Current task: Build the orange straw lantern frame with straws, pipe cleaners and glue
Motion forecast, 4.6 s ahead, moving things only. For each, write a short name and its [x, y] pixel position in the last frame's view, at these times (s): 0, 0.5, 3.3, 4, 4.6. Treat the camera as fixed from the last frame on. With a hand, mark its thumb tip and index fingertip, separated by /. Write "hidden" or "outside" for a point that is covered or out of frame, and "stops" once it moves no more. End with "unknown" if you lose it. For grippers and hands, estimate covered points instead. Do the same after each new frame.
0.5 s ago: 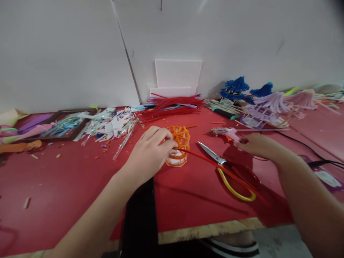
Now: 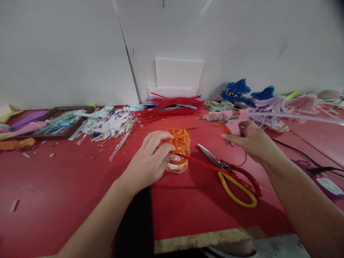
red pipe cleaner: [216, 168] [209, 171] [209, 172] [196, 163] [196, 158]
pink hot glue gun: [230, 118] [236, 151] [225, 135] [216, 139] [216, 139]
right hand: [220, 134]/[224, 130] [216, 156]/[213, 153] [230, 141]/[239, 148] [204, 167]/[198, 167] [201, 159]/[200, 162]

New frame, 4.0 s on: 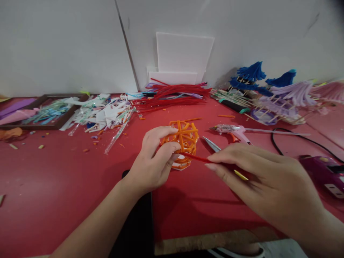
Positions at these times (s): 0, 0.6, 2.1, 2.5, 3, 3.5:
red pipe cleaner: [204, 160] [204, 154] [201, 147] [199, 150] [202, 150] [203, 155]
left hand: [173, 152]/[179, 152] [171, 153]/[178, 153] [170, 158]/[179, 158] [174, 162]/[183, 142] [185, 155]/[185, 155] [189, 154]/[187, 153]
right hand: [215, 165]/[207, 165] [210, 155]/[209, 158] [201, 147]/[194, 141] [199, 153]/[195, 148] [197, 153]/[192, 151] [201, 156]/[194, 154]

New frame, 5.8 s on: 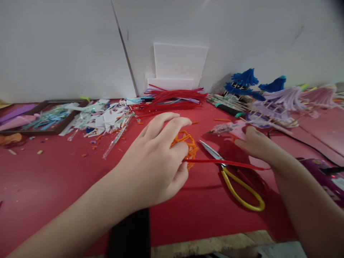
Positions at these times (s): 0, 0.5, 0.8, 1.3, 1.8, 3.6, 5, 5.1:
red pipe cleaner: [223, 162] [221, 164] [222, 164] [202, 163] [189, 161] [225, 167] [199, 163] [198, 163]
pink hot glue gun: hidden [257, 130] [247, 132] [252, 167] [246, 172] [231, 130] [227, 135] [227, 135]

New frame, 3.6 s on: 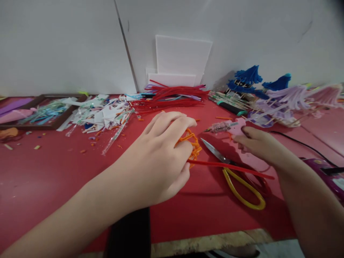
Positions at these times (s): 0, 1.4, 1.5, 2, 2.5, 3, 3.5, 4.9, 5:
red pipe cleaner: [228, 166] [202, 161] [201, 162] [201, 154] [206, 152] [204, 148] [199, 154] [216, 165] [217, 165]
left hand: [187, 160]/[180, 159] [183, 161]/[185, 154] [183, 161]/[183, 155] [189, 158]/[185, 156] [190, 155]/[186, 153] [191, 156]/[184, 155] [186, 157]/[180, 155] [189, 159]/[183, 160] [190, 160]/[184, 159]
right hand: [233, 137]/[241, 142] [208, 157]/[208, 161] [207, 157]/[208, 162] [204, 154]/[197, 156] [206, 154]/[202, 148] [204, 149]/[202, 144] [202, 150]/[195, 156] [210, 146]/[212, 148] [212, 144]/[211, 147]

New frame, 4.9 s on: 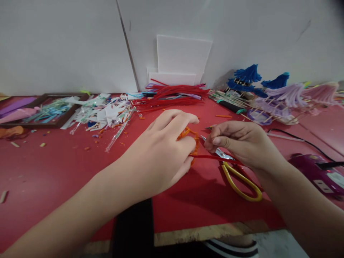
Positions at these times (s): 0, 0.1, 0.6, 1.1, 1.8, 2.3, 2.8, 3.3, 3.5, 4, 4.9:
red pipe cleaner: [215, 158] [215, 158] [216, 158] [214, 158] [216, 159] [219, 161] [218, 161] [202, 160] [201, 159] [202, 157] [203, 153]
right hand: [210, 140]/[212, 143] [211, 138]/[211, 142] [215, 139]/[215, 139] [219, 128]/[223, 137] [217, 121]/[220, 130] [218, 123]/[220, 129] [204, 139]/[201, 133] [199, 166]/[201, 162] [200, 160]/[200, 161] [195, 157]/[194, 157] [193, 153]/[192, 152]

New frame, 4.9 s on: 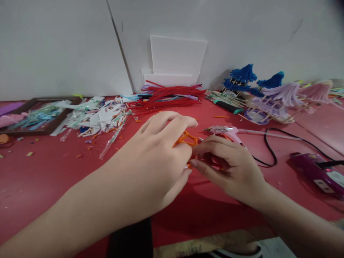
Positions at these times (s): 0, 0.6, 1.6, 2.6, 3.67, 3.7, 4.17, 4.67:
orange straw lantern frame: [186, 148] [183, 153] [176, 157] [183, 152] [187, 151] [187, 151] [183, 147] [186, 152]
red pipe cleaner: [203, 160] [203, 158] [196, 160] [205, 166] [221, 167] stops
pink hot glue gun: [228, 133] [228, 133] [228, 133] [228, 133] [228, 133] [228, 133] [247, 116] hidden
left hand: [186, 161]/[180, 162] [180, 155]/[179, 164] [176, 127]/[166, 138] [181, 158]/[189, 156] [178, 160]/[187, 162] [178, 160]/[186, 162] [176, 160]/[185, 164] [172, 162]/[187, 160]
right hand: [192, 160]/[192, 158] [193, 158]/[191, 160] [194, 161]/[191, 159] [197, 167]/[194, 165] [238, 130]/[245, 129] [235, 134]/[244, 133] [234, 133]/[238, 135] unknown

